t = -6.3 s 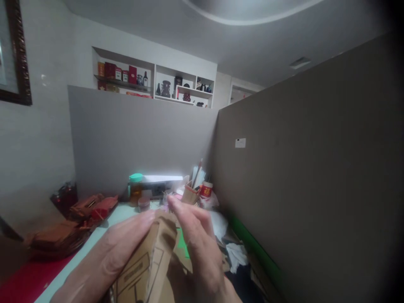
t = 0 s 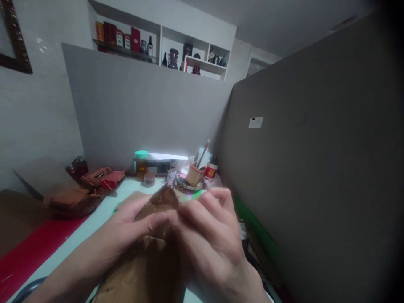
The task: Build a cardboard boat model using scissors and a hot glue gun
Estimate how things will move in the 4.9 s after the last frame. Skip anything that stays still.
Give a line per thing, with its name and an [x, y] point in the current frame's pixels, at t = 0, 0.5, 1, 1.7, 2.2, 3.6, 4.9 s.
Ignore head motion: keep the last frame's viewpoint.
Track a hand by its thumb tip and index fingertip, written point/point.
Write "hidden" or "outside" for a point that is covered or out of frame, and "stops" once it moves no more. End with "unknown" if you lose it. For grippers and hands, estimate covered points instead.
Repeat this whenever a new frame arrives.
cardboard boat hull: [146, 261] [147, 270] [142, 267] [137, 266] [129, 273] outside [111, 298]
red-handled scissors: hidden hidden hidden hidden hidden [209, 265] [198, 247]
right hand: [180, 219]/[179, 238] [179, 220]/[177, 236] [178, 224]/[169, 231] [177, 238]/[163, 264] [128, 254]/[118, 253] outside [211, 252]/[207, 252]

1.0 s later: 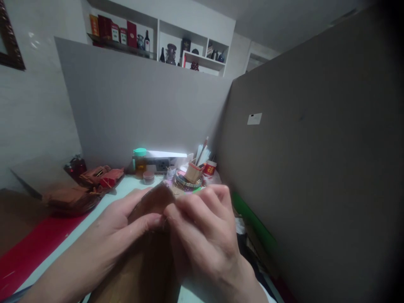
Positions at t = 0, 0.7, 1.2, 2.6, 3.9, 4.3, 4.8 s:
cardboard boat hull: [142, 261] [137, 260] [130, 266] outside [112, 291] [110, 301] outside
red-handled scissors: hidden hidden hidden [208, 259] [197, 241] [199, 245] [215, 258]
left hand: [161, 215]/[168, 192] [155, 203]/[164, 191] [153, 216]/[164, 189] [134, 229]/[133, 215] [123, 226]/[137, 217] [133, 229]/[143, 236] [140, 236]/[149, 230]
right hand: [177, 219]/[168, 226] [176, 232]/[163, 257] [128, 247]/[118, 247] outside [211, 247]/[206, 247] [214, 261]/[210, 256] [207, 285]/[205, 243]

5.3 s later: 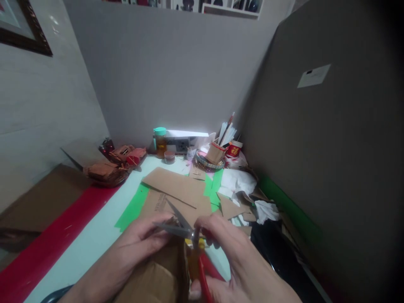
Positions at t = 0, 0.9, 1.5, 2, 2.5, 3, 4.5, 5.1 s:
cardboard boat hull: [157, 278] [157, 285] [157, 302] outside [117, 244] [96, 200] [98, 193] [96, 197]
red-handled scissors: [197, 244] [204, 258] [206, 262] [211, 267] [233, 218] [186, 213] [190, 222] [187, 222]
left hand: [171, 229]/[178, 218] [176, 241]/[182, 238] [184, 247]/[197, 241] [182, 253]/[192, 260] unknown
right hand: [191, 277]/[196, 247] [209, 276]/[197, 270] [207, 285]/[207, 267] [222, 281]/[215, 280] [220, 208]/[222, 220] [187, 219]/[184, 223] [185, 235]/[194, 234] [174, 245]/[185, 236]

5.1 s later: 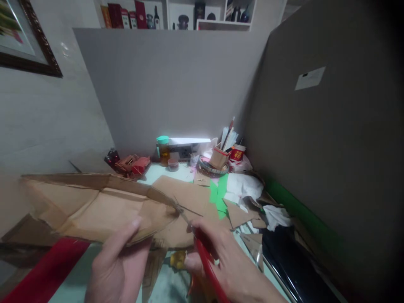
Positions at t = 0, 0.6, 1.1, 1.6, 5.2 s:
cardboard boat hull: [104, 210] [87, 206] [94, 211] [90, 212] hidden
red-handled scissors: [194, 232] [196, 240] [199, 233] [195, 232] [202, 239]
right hand: [182, 258]/[193, 248] [200, 247]/[202, 254] [191, 253]/[206, 247] [179, 259]/[196, 249] [199, 249]/[207, 253]

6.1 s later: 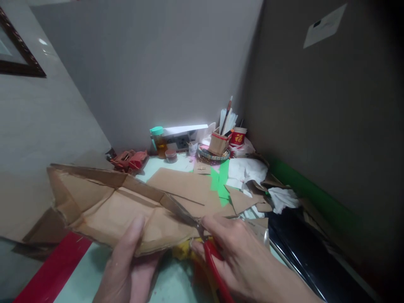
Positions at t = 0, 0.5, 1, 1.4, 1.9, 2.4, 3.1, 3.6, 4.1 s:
cardboard boat hull: [123, 212] [128, 218] [130, 225] [122, 227] [123, 228] [132, 231] [135, 240] [125, 240] [124, 217]
red-handled scissors: [203, 232] [202, 237] [202, 239] [202, 240] [202, 244] [204, 241] [222, 210] [221, 205] hidden
left hand: [148, 211]/[144, 200] [108, 209]/[113, 192] [112, 210]/[122, 194] [104, 211]/[106, 193] [109, 207]/[113, 192] [122, 212]/[125, 201] [113, 209]/[133, 199] [108, 205]/[120, 192] [116, 204]/[119, 187]
right hand: [200, 244]/[211, 250] [200, 247]/[208, 254] [201, 254]/[208, 254] [197, 269]/[205, 255] [212, 256]/[208, 261] [214, 254]/[209, 255] [215, 213]/[216, 210] [226, 214]/[217, 204] unknown

